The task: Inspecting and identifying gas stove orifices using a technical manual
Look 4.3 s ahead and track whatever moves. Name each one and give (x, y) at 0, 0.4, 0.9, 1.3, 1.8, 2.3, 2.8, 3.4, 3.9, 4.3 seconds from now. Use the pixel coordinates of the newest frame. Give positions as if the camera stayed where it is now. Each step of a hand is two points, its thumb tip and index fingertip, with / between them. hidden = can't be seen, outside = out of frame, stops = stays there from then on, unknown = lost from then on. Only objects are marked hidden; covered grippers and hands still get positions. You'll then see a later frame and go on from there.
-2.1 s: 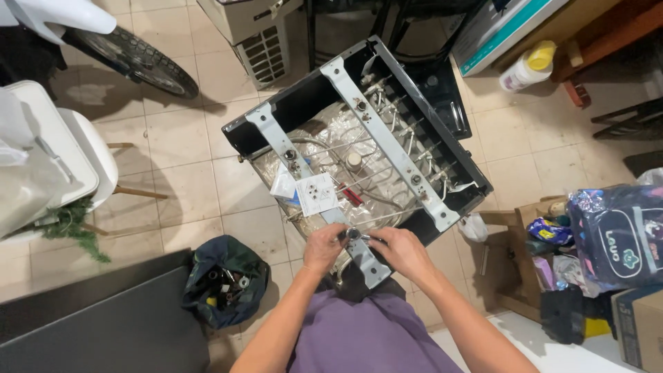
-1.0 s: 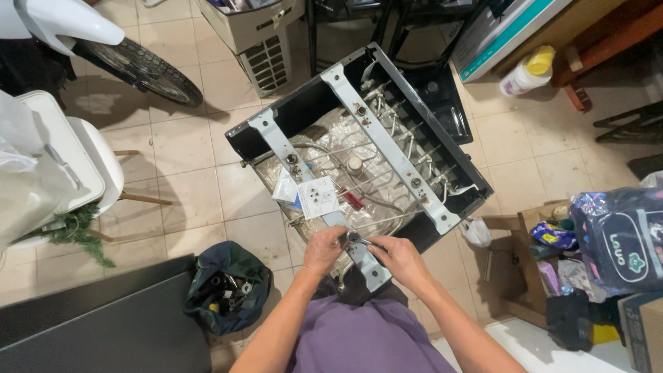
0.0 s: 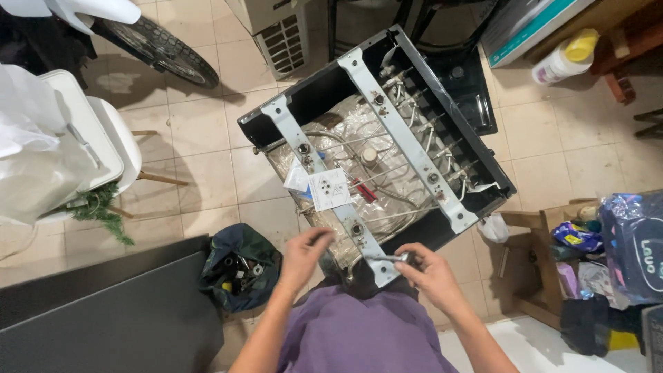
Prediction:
chrome socket wrench: (396, 258) (443, 223) (469, 163) (468, 139) (457, 146) (453, 150) stops
white instruction sheet with orifices: (329, 189) (329, 189) (329, 189) (329, 189) (329, 189) (329, 189) (339, 199) (378, 240) (406, 223) (360, 198)
left hand: (332, 237)/(335, 233) (310, 225)/(316, 228) (308, 242)/(312, 245) (307, 243)/(311, 245) (318, 233)/(318, 229) (317, 198)/(305, 191) (328, 206)/(321, 198) (302, 207)/(294, 187) (295, 199)/(294, 170) (280, 190)/(281, 176)
right hand: (397, 266)/(395, 257) (432, 231)/(428, 212) (441, 182)/(427, 173) (445, 169)/(423, 165) (434, 173)/(421, 162) (360, 211)/(361, 194) (346, 206)/(352, 193) (378, 242)/(381, 236) (413, 225)/(409, 218) (367, 200)/(369, 194)

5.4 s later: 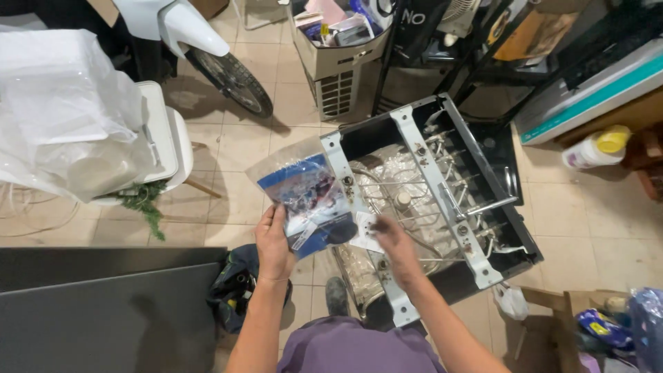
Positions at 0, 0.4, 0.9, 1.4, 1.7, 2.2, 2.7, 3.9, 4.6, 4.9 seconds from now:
blue and clear plastic parts bag: (307, 199) (334, 199) (360, 215) (359, 221) (357, 212) (343, 244) (351, 253) (348, 304) (363, 275) (373, 249)
left hand: (277, 207)/(284, 206) (302, 207)/(305, 203) (333, 224)/(343, 210) (351, 229)/(354, 214) (356, 228)/(358, 226) (366, 250)/(360, 263) (376, 271)/(375, 266) (350, 327)/(349, 332) (354, 280)/(359, 280) (331, 234)/(338, 235)
right hand: (375, 238)/(376, 217) (370, 231)/(364, 227) (385, 239)/(375, 243) (387, 246)/(379, 246) (397, 239)/(388, 236) (385, 246)/(387, 258) (390, 252)/(402, 270) (382, 287)/(372, 282) (387, 272)/(389, 275) (402, 254)/(403, 259)

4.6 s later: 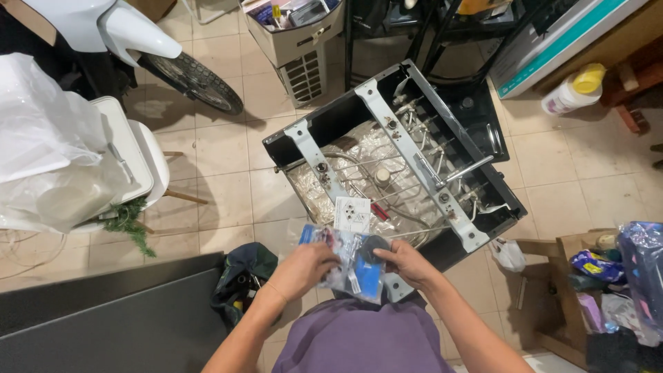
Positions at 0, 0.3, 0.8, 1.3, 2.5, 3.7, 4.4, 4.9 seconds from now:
blue and clear plastic parts bag: (345, 260) (355, 232) (340, 241) (273, 226) (315, 191) stops
small brass gas orifice: hidden hidden hidden hidden (358, 253) (351, 227) (355, 230) (361, 229)
left hand: (334, 267)/(339, 266) (300, 226)/(309, 226) (299, 243)/(316, 252) (265, 236)/(265, 239) (288, 231)/(292, 224) (347, 225)/(345, 223) (350, 230)/(348, 225) (355, 233)/(357, 224)
right hand: (369, 253)/(372, 255) (383, 232)/(385, 236) (365, 238)/(361, 235) (352, 261)/(345, 256) (362, 254)/(355, 253) (346, 233)/(350, 222) (354, 234)/(354, 223) (367, 231)/(366, 224)

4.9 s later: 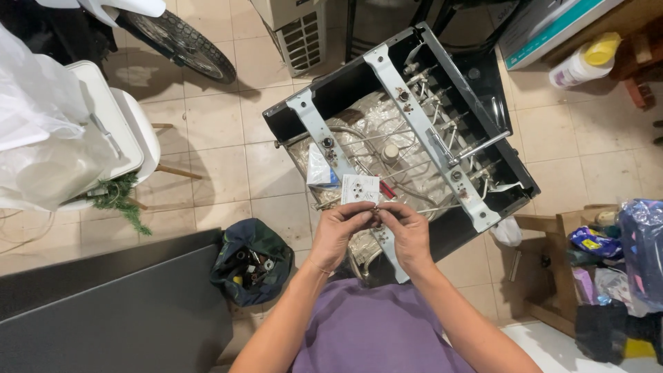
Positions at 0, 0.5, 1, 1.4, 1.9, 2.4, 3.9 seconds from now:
small brass gas orifice: (376, 210) (380, 218) (382, 220) (384, 226) (389, 244) (400, 260) (407, 269)
left hand: (372, 214)/(373, 204) (380, 222)/(379, 210) (385, 227)/(380, 215) (389, 231)/(384, 220) (388, 248)/(384, 240) (396, 266)/(394, 255) (405, 271)/(401, 264)
right hand: (381, 212)/(380, 205) (384, 219)/(384, 215) (384, 223)/(383, 216) (386, 229)/(386, 222) (393, 249)/(390, 241) (401, 265)/(401, 252) (408, 274)/(407, 263)

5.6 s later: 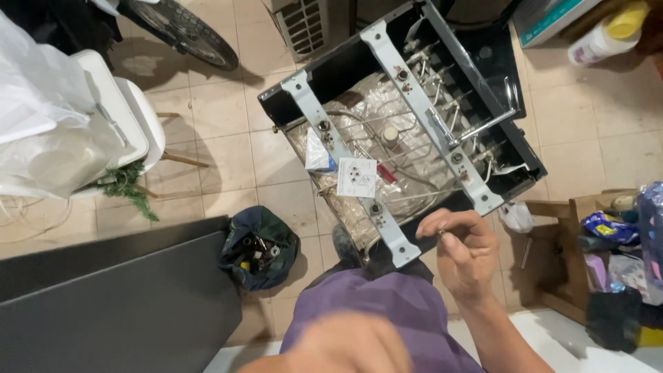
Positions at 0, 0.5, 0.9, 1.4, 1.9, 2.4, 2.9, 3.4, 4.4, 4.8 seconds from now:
white instruction sheet with orifices: (356, 177) (356, 177) (356, 173) (366, 175) (384, 177) (386, 180) (389, 185) (392, 190) (387, 197) (406, 193)
small brass gas orifice: (440, 232) (406, 205) hidden hidden hidden hidden hidden hidden hidden hidden
left hand: outside (341, 205)/(337, 199) (343, 179)/(340, 175) (352, 181)/(350, 176) (365, 184)/(360, 177) (369, 183)/(363, 176) (380, 188)/(374, 181) (386, 195)/(383, 191) (377, 197)/(363, 171) (393, 211)/(375, 162)
right hand: (443, 233)/(440, 230) (408, 207)/(404, 203) (376, 183)/(374, 178) (379, 195)/(377, 189) (401, 209)/(400, 202) (404, 213)/(403, 207) (403, 221)/(404, 213) (407, 224)/(406, 215) (398, 233)/(398, 225) (416, 226)/(415, 220)

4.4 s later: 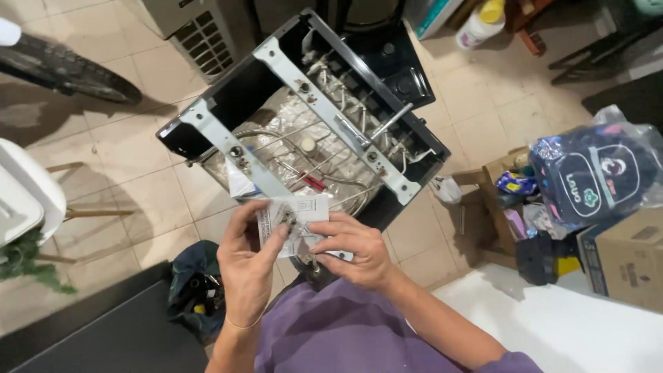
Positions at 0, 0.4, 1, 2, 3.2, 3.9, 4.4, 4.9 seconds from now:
white instruction sheet with orifices: (293, 225) (310, 216) (307, 229) (307, 248) (312, 250) (305, 245) stops
left hand: (284, 227)/(265, 204) (302, 237)/(271, 194) (304, 246)/(290, 220) (305, 264)/(286, 244) (293, 255)/(293, 248) (289, 247)/(284, 242) (270, 246)/(270, 239) (284, 261)/(283, 254)
right hand: (315, 256)/(313, 248) (331, 244)/(329, 238) (338, 260)/(345, 252) (339, 268)/(345, 262) (326, 274)/(332, 265) (317, 265)/(322, 256) (320, 259)/(324, 252) (333, 265)/(338, 253)

